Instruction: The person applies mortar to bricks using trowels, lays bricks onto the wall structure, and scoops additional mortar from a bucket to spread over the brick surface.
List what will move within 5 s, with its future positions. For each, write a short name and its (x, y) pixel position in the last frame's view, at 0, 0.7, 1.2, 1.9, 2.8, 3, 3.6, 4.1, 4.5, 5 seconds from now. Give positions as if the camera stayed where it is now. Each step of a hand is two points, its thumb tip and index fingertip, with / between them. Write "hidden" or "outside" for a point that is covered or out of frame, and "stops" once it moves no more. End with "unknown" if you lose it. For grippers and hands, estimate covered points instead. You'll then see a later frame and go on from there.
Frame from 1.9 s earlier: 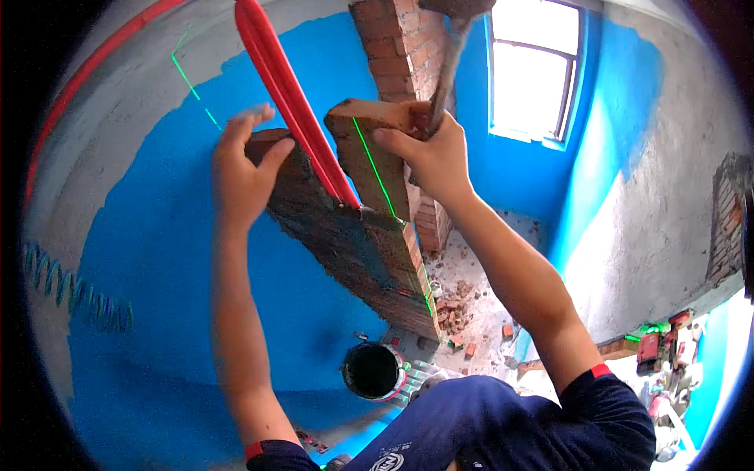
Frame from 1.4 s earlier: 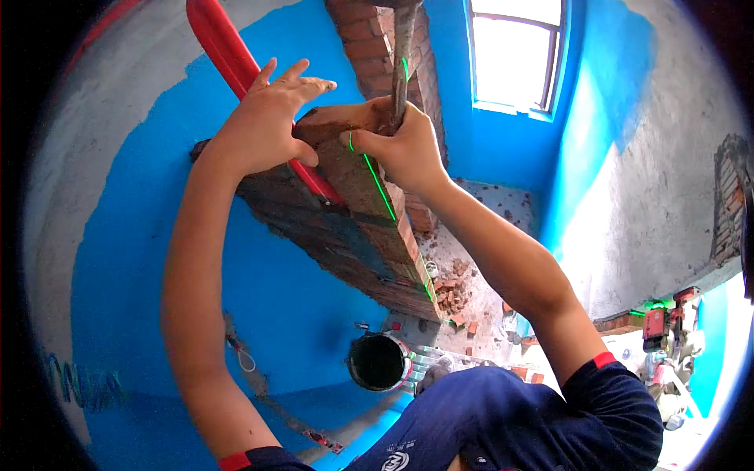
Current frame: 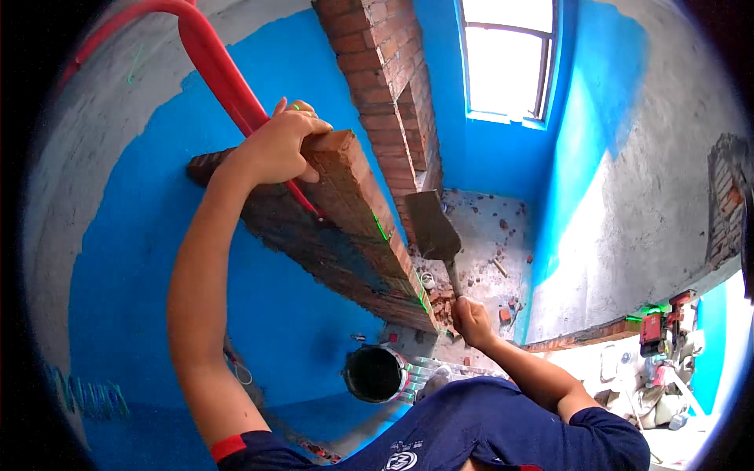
long-handled brick trowel: (445, 253) (427, 265) (444, 261) (420, 243) (427, 259) (442, 255) (440, 259) (436, 253) (430, 240) (452, 168)
left hand: (309, 175)/(331, 133) (310, 175)/(330, 129) (309, 178)/(331, 132) (308, 179)/(328, 135) (308, 178)/(329, 131) (307, 178)/(325, 133) (300, 174)/(322, 131) (303, 172)/(325, 135) (302, 173)/(323, 135) (324, 180)/(333, 127)
right hand: (462, 296)/(459, 318) (448, 307)/(449, 324) (460, 303)/(458, 324) (446, 289)/(445, 304) (449, 300)/(448, 322) (457, 298)/(453, 322) (457, 301)/(455, 326) (456, 297)/(451, 319) (458, 289)/(457, 306) (489, 251)/(480, 239)

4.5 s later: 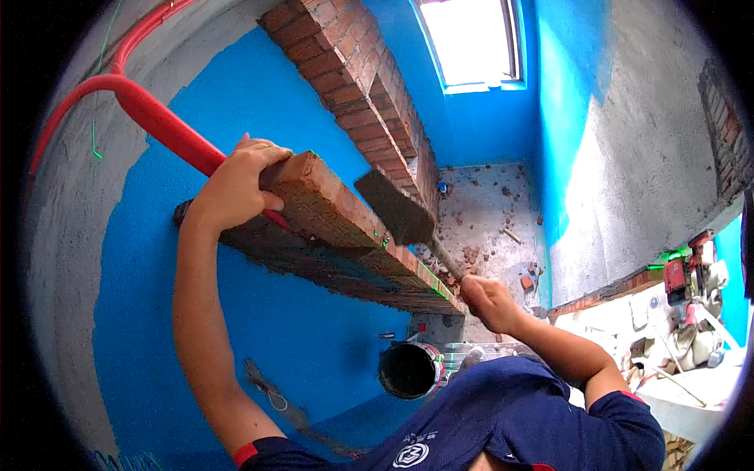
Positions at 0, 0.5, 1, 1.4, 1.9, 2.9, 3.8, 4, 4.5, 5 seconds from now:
red clay brick: (322, 200) (322, 201) (317, 207) (317, 207) (300, 197) (298, 197) (294, 196) (300, 195) (314, 206) (314, 206)
long-handled brick trowel: (424, 237) (426, 159) (384, 39) (412, 16) (373, 35) (332, 70) (346, 52) (395, 62) (474, 261) (419, 286)
left hand: (274, 205)/(284, 159) (295, 208)/(291, 149) (199, 193)/(201, 189) (299, 203)/(248, 208) (341, 182)/(276, 224) (339, 191)/(284, 220) (335, 193)/(288, 220) (338, 187)/(284, 219) (264, 198)/(248, 166) (268, 295)/(249, 286)
right hand: (464, 281)/(468, 298) (485, 240)/(475, 227) (498, 133)/(468, 92) (510, 20)/(465, 54) outside/(434, 12) (360, 1)/(381, 46) (467, 8)/(428, 66) (542, 64)/(485, 97) (529, 298)/(514, 278) (491, 297)/(481, 289)

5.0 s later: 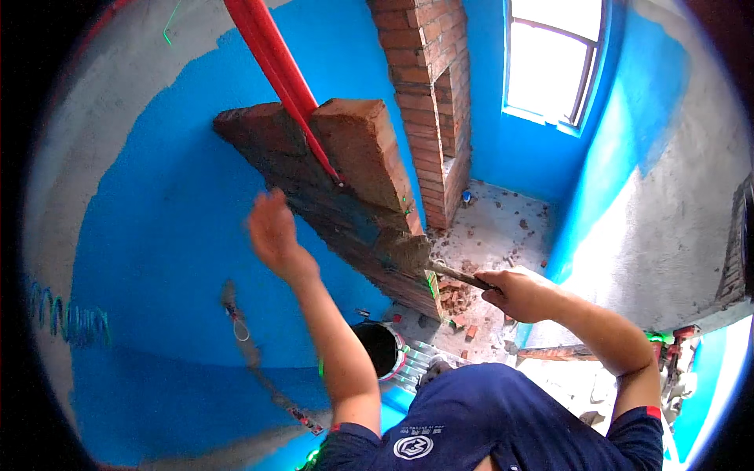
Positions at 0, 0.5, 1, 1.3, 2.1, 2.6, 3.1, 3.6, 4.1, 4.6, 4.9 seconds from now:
long-handled brick trowel: (426, 261) (408, 241) (393, 233) (396, 229) (467, 245) (463, 233) (465, 229) (467, 211) (429, 257) (434, 246) (439, 241)
left hand: (285, 214)/(270, 200) (382, 310)/(370, 309) (391, 307)/(378, 304) (389, 310)/(377, 307) (344, 272)/(336, 266) (364, 355)/(362, 356) (380, 364)/(381, 367) (384, 361)/(385, 363) (394, 362)/(395, 364) stops
right hand: (488, 297)/(481, 287) (467, 275)/(466, 267) (459, 266)/(447, 255) (463, 269)/(455, 253) (520, 285)/(520, 278) (521, 262)/(527, 263) (524, 263)/(533, 268) (540, 264)/(547, 260) (487, 293)/(489, 285) (494, 282)/(500, 277) (503, 282)/(506, 273)

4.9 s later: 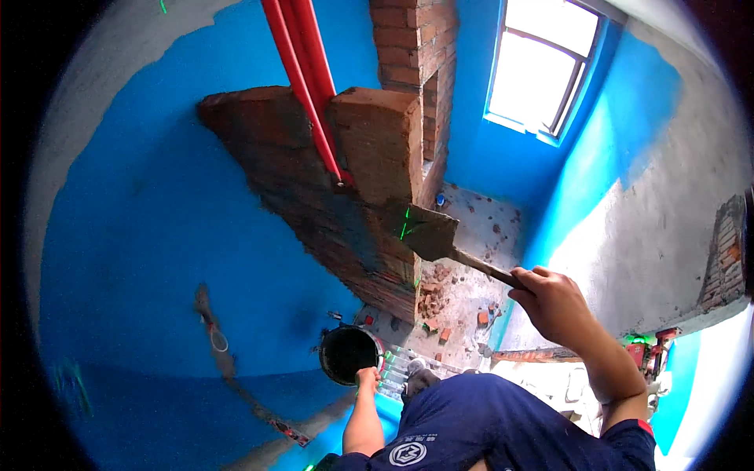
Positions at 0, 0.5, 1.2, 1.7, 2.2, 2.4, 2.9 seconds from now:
long-handled brick trowel: (450, 250) (407, 275) (484, 342) (528, 397) (527, 401) (531, 396) (536, 370)
left hand: (375, 366)/(375, 369) (379, 366)/(378, 366) (375, 370)/(376, 364) (395, 342)/(395, 332) (389, 351)/(390, 342) (376, 357)/(375, 346) (386, 368)/(387, 363)
right hand: (515, 292)/(516, 283) (470, 309)/(468, 296) (511, 373)/(514, 370) (520, 427)/(521, 429) (523, 425)/(523, 428) (529, 402)/(527, 410) (533, 397)/(534, 401)

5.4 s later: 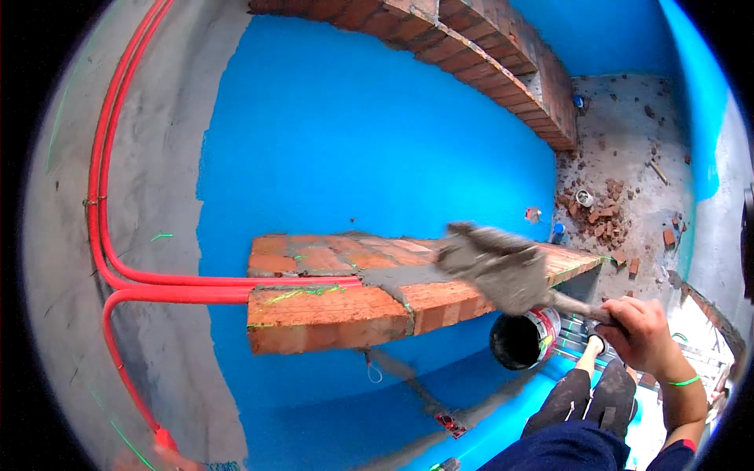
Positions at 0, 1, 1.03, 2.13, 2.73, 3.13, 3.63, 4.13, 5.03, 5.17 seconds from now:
long-handled brick trowel: (536, 292) (451, 265) (450, 266) (477, 294) (494, 244) (539, 276) (579, 337) (572, 372) (512, 372) (515, 379)
left hand: (161, 450)/outside (369, 414)/(367, 409) (375, 418)/(373, 413) (404, 423)/(406, 424) (417, 423)/(415, 425) (440, 418)/(439, 421) (457, 403)/(457, 404) (504, 406)/(504, 404) (531, 387)/(540, 382) (533, 378)/(541, 375)
right hand: (604, 332)/(607, 313) (515, 266)/(532, 280) (514, 267)/(531, 280) (547, 293)/(567, 300) (559, 256)/(572, 287) (591, 299)/(596, 326) (618, 361)/(616, 385) (605, 388)/(611, 409) (541, 384)/(541, 375) (545, 393)/(538, 380)

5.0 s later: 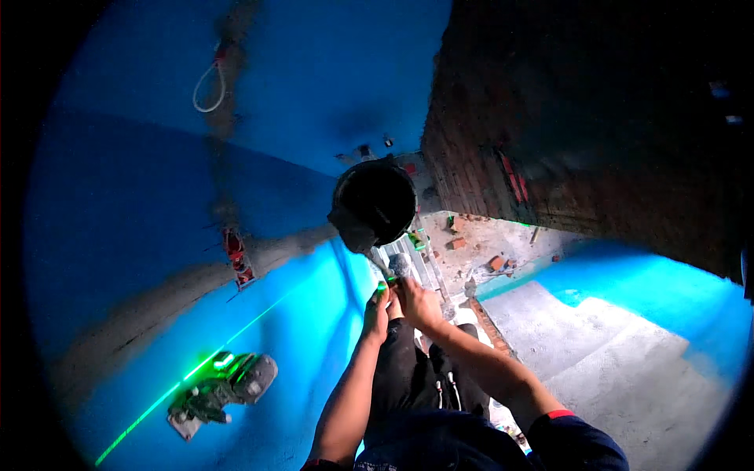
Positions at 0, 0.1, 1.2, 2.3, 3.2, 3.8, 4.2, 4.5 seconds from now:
long-handled brick trowel: (365, 247) (359, 257) (360, 269) (388, 290) (403, 330) (494, 307) (486, 286) (439, 257)
rectangular plastering trowel with green handle: (417, 240) (417, 240) (408, 258) (418, 247) (551, 347) (559, 382) (546, 374) (657, 370)
left hand: (383, 289)/(391, 288) (386, 277)/(393, 279) (366, 286)/(371, 294) (384, 316)/(387, 331) (375, 384)/(392, 401) (451, 377)/(434, 394) (452, 351)/(440, 370) (413, 321)/(415, 347)
right hand: (398, 295)/(402, 284) (392, 307)/(391, 284) (417, 296)/(412, 279) (468, 306)/(468, 299) (555, 373)/(541, 386) (559, 427)/(550, 420) (561, 423)/(551, 423) (642, 431)/(626, 420)

